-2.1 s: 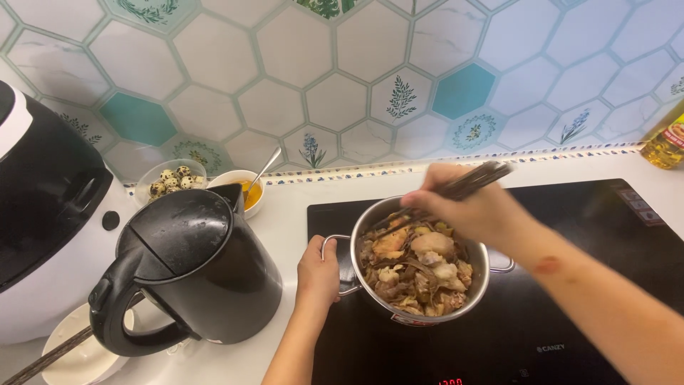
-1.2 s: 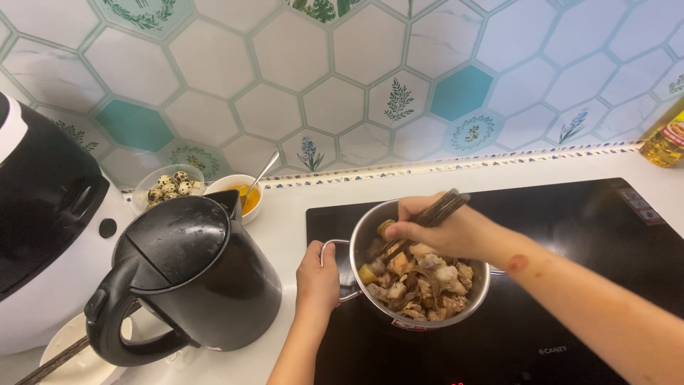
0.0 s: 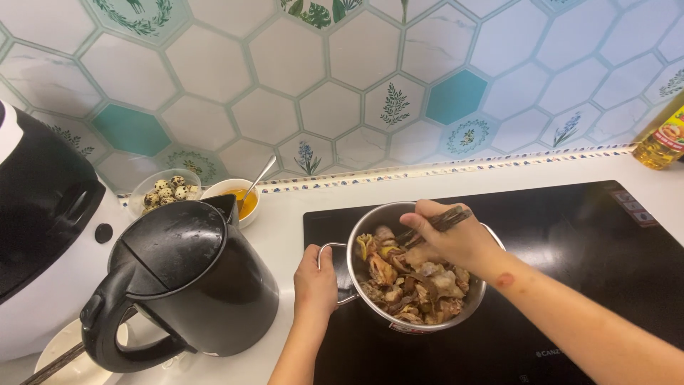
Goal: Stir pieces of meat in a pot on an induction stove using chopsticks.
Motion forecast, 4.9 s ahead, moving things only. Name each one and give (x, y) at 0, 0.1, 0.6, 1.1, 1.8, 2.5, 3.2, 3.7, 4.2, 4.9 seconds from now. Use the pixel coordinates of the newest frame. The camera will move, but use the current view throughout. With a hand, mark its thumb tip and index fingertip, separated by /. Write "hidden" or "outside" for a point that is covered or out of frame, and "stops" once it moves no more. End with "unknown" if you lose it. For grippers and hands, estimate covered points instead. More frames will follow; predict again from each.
pair of dark wooden chopsticks: (430, 229) (442, 217) (463, 205) (453, 212) (461, 216) (480, 192) (529, 176) (499, 213) (481, 230) (484, 215)
right hand: (405, 222)/(421, 227) (417, 204)/(429, 222) (440, 194)/(448, 210) (428, 198)/(433, 216) (435, 203)/(438, 219) (456, 168)/(458, 194) (493, 176)/(508, 193) (470, 232)/(481, 226) (448, 238)/(471, 239) (455, 201)/(463, 225)

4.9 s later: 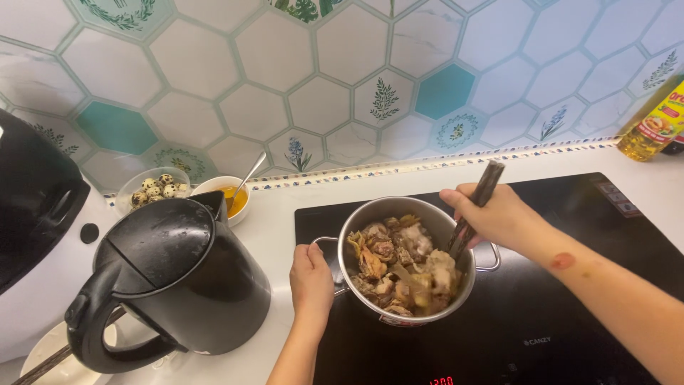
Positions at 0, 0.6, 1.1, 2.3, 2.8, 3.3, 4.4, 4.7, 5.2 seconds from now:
pair of dark wooden chopsticks: (473, 210) (446, 200) (431, 196) (441, 193) (469, 196) (416, 263) (489, 229) (439, 304) (462, 252)
right hand: (445, 195)/(454, 219) (418, 205)/(439, 210) (401, 208)/(413, 212) (413, 197)/(421, 204) (430, 216)/(438, 217) (387, 280)/(404, 270) (445, 262)/(457, 249) (404, 319)/(428, 304) (440, 274)/(451, 262)

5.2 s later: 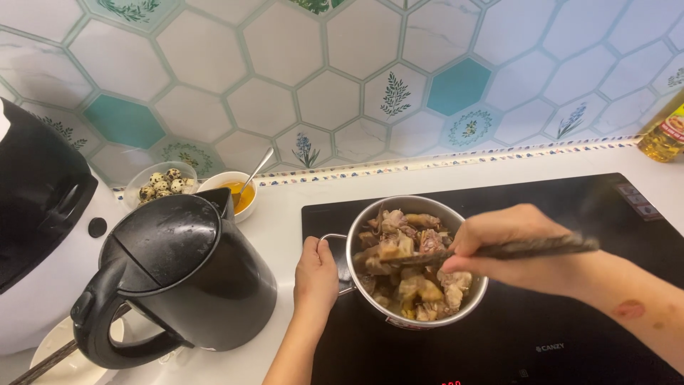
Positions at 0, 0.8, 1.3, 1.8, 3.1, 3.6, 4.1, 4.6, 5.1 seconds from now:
pair of dark wooden chopsticks: (476, 253) (485, 215) (443, 225) (442, 219) (499, 204) (475, 219) (489, 193) (493, 175) (467, 301)
right hand: (452, 275)/(464, 263) (453, 225)/(458, 229) (414, 234)/(426, 235) (415, 214)/(428, 221) (471, 184)/(473, 206) (452, 200)/(455, 225) (464, 169)/(476, 198) (463, 158)/(478, 183) (441, 327)/(465, 308)

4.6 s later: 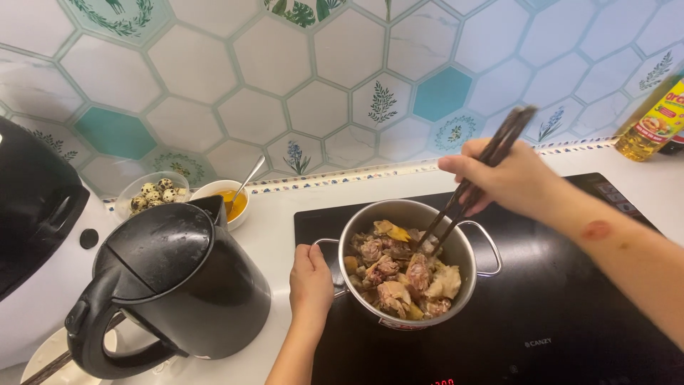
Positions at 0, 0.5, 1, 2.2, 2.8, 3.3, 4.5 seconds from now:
pair of dark wooden chopsticks: (477, 178) (455, 302) (491, 250) (476, 249) (454, 321) (500, 252) (465, 225)
right hand: (447, 162)/(463, 186) (431, 328)/(453, 308) (455, 274)/(476, 259) (445, 276)/(464, 260) (426, 331)/(449, 319) (456, 266)/(480, 263) (435, 220)/(454, 239)

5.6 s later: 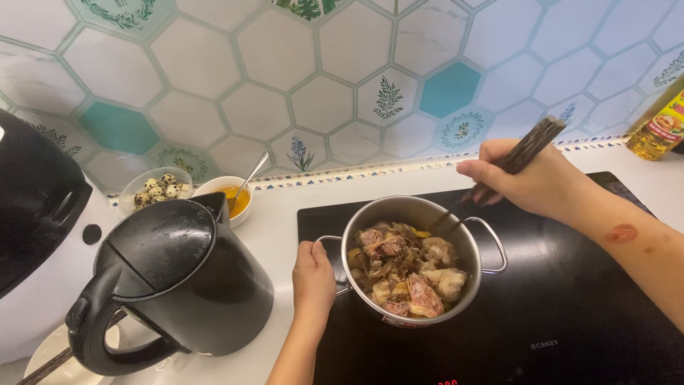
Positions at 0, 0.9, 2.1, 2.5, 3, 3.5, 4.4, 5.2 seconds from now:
pair of dark wooden chopsticks: (495, 180) (481, 170) (402, 273) (467, 239) (442, 281) (461, 205) (454, 313) (490, 193)
right hand: (460, 171)/(476, 190) (446, 167)/(456, 182) (375, 290)/(393, 280) (428, 268)/(441, 262) (406, 290)/(427, 282) (429, 206)/(445, 210) (412, 321)/(443, 307) (462, 186)/(468, 196)

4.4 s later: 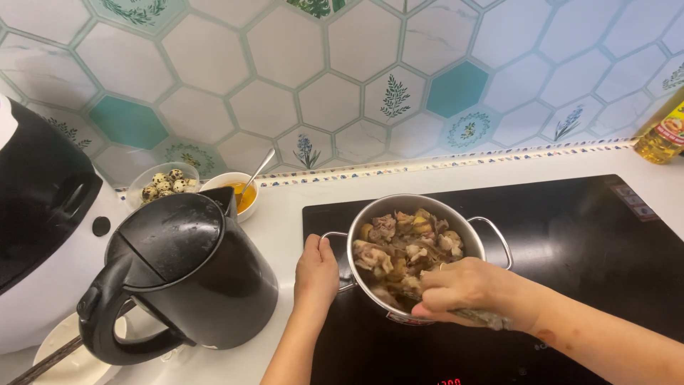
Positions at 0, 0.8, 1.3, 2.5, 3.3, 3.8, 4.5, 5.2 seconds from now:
pair of dark wooden chopsticks: (462, 311) (500, 192) (490, 248) (428, 256) (470, 225) (505, 192) (486, 190) (475, 186)
right hand: (419, 318)/(450, 305) (472, 185)/(477, 195) (456, 257)/(473, 248) (391, 272)/(411, 270) (438, 214)/(458, 230) (464, 190)/(478, 200) (461, 179)/(481, 196) (452, 168)/(463, 192)

